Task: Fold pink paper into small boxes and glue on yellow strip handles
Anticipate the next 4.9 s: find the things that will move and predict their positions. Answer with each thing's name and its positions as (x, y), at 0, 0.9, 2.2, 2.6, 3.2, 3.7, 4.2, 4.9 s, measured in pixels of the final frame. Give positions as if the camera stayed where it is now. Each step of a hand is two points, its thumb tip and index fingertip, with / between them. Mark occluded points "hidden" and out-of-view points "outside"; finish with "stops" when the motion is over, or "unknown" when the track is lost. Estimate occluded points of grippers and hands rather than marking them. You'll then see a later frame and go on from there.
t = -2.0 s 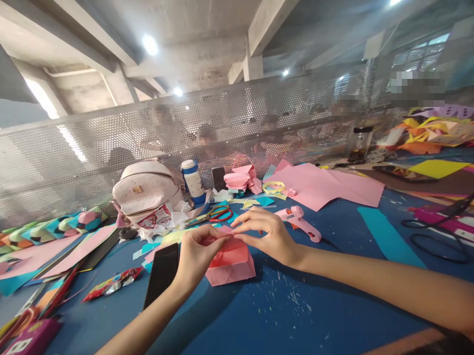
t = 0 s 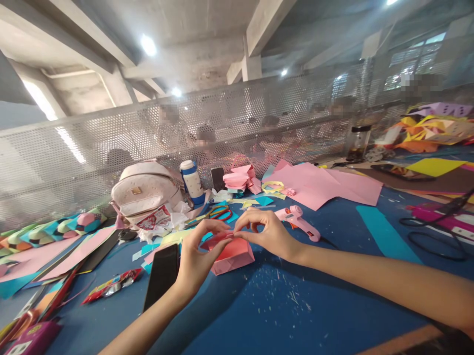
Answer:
pink paper box: (231, 253) (231, 254) (230, 242) (230, 244) (227, 239) (236, 254) (232, 262) (232, 266)
left hand: (229, 237)/(226, 238) (227, 234)/(229, 233) (219, 224)/(226, 230) (215, 221)/(221, 235) (212, 219)/(215, 230) (227, 231)/(226, 247) (230, 233)/(236, 229) (231, 237)/(232, 244)
right hand: (233, 233)/(235, 233) (232, 231)/(234, 234) (240, 214)/(241, 217) (240, 215)/(243, 219) (238, 218)/(239, 218) (240, 225)/(234, 225) (237, 228)/(237, 232) (238, 231)/(234, 234)

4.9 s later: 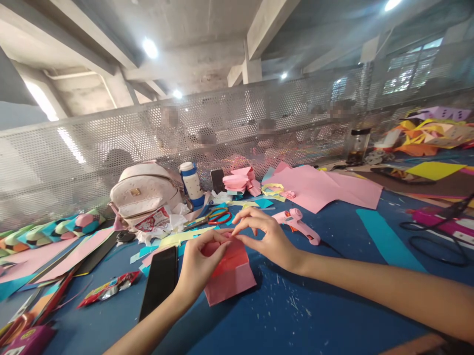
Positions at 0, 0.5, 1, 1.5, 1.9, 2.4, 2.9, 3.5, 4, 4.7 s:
pink paper box: (230, 270) (230, 270) (230, 270) (229, 270) (226, 267) (226, 266) (225, 270) (229, 247) (248, 267) (245, 277)
left hand: (230, 241)/(231, 247) (229, 241)/(232, 245) (229, 241)/(233, 242) (230, 241)/(231, 240) (226, 237)/(229, 241) (225, 236)/(227, 237) (227, 239)/(229, 245) (222, 228)/(222, 220) (232, 245)/(239, 262) (224, 254)/(224, 283)
right hand: (237, 234)/(233, 237) (237, 236)/(235, 239) (236, 237)/(235, 239) (236, 237)/(235, 238) (234, 236)/(235, 238) (234, 234)/(234, 234) (235, 243)/(235, 245) (241, 219)/(245, 223) (237, 237)/(236, 239) (229, 243)/(232, 243)

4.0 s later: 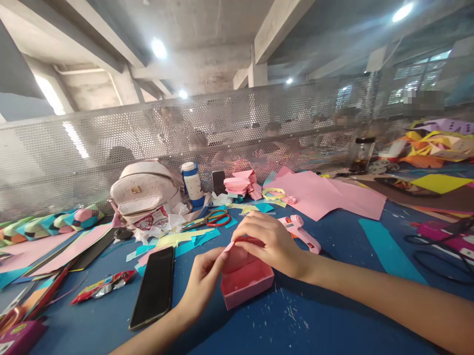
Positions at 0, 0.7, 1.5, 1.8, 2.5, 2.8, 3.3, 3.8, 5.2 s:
pink paper box: (246, 273) (243, 283) (243, 285) (245, 286) (242, 272) (241, 269) (236, 261) (242, 271) (235, 279)
left hand: (230, 250)/(237, 267) (222, 257)/(220, 288) (221, 261)/(216, 286) (224, 263)/(220, 289) (221, 247)/(222, 239) (222, 248)/(225, 245) (220, 243)/(224, 253) (230, 249)/(230, 265) (225, 245)/(232, 256)
right hand: (236, 241)/(235, 243) (228, 247)/(231, 247) (231, 245)/(242, 244) (228, 255)/(230, 254) (227, 249)/(226, 246) (228, 248)/(225, 248) (236, 219)/(233, 243) (235, 240)/(229, 245) (232, 246)/(224, 245)

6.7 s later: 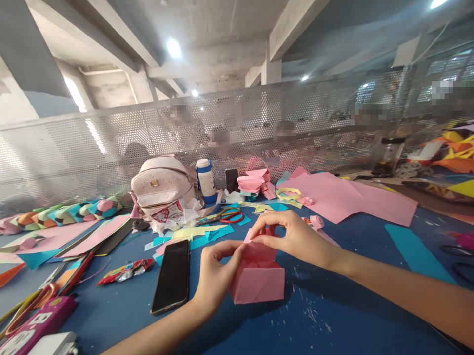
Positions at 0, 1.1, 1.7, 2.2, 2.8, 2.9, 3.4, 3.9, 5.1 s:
pink paper box: (257, 272) (258, 269) (257, 269) (258, 271) (258, 275) (257, 279) (256, 274) (251, 262) (263, 283)
left hand: (247, 244)/(254, 247) (248, 244)/(248, 238) (249, 247)/(250, 251) (247, 242)/(248, 234) (253, 246)/(254, 257) (252, 244)/(252, 255) (247, 239)/(244, 254) (237, 225)/(238, 230) (253, 246)/(241, 260)
right hand: (255, 236)/(252, 241) (254, 240)/(251, 241) (254, 236)/(256, 242) (253, 234)/(258, 239) (252, 241)/(259, 248) (251, 238)/(256, 245) (251, 234)/(257, 243) (257, 214)/(248, 225) (251, 233)/(260, 239)

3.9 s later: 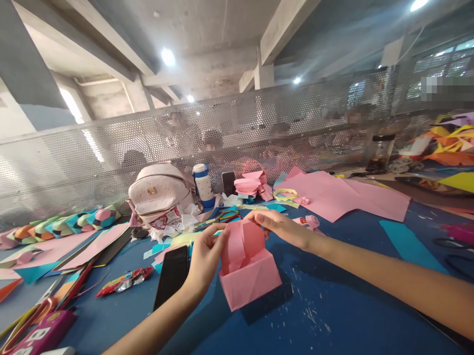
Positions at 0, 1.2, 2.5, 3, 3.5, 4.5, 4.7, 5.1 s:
pink paper box: (247, 264) (260, 285) (246, 269) (244, 272) stops
pink hot glue gun: (311, 224) (311, 224) (310, 229) (272, 207) (267, 205) (266, 207) (266, 207) (269, 211)
left hand: (232, 229)/(234, 234) (249, 249)/(238, 263) (244, 251)/(240, 255) (234, 254)/(232, 262) (232, 252)/(232, 258) (229, 252)/(233, 257) (230, 253)/(234, 251) (227, 255)/(238, 249)
right hand: (251, 216)/(243, 228) (246, 236)/(256, 241) (309, 241)/(305, 240) (280, 218)/(279, 231) (274, 216)/(277, 231) (272, 216)/(274, 232) (272, 217)/(278, 233) (275, 218)/(283, 235)

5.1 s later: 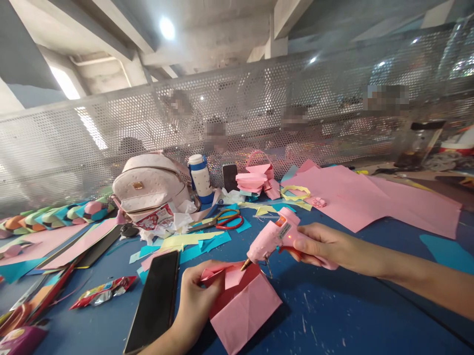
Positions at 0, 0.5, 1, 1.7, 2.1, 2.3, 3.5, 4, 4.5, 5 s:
pink paper box: (241, 302) (241, 301) (241, 298) (241, 299) (241, 298) (241, 298) (240, 298) (226, 311) (228, 315) (231, 315)
pink hot glue gun: (281, 235) (281, 239) (282, 234) (279, 228) (278, 228) (281, 227) hidden hidden (353, 234) (360, 231)
left hand: (221, 274)/(235, 268) (221, 275)/(235, 264) (224, 268)/(223, 286) (222, 270)/(219, 289) (222, 272)/(217, 291) (222, 271)/(221, 288) (227, 270)/(223, 286) (235, 281)/(219, 280) (246, 292)/(231, 281) (246, 294)/(236, 284)
right hand: (288, 239)/(297, 260) (290, 246)/(300, 263) (291, 240)/(302, 257) (288, 235)/(297, 251) (284, 235)/(292, 248) (287, 236)/(293, 248) unknown

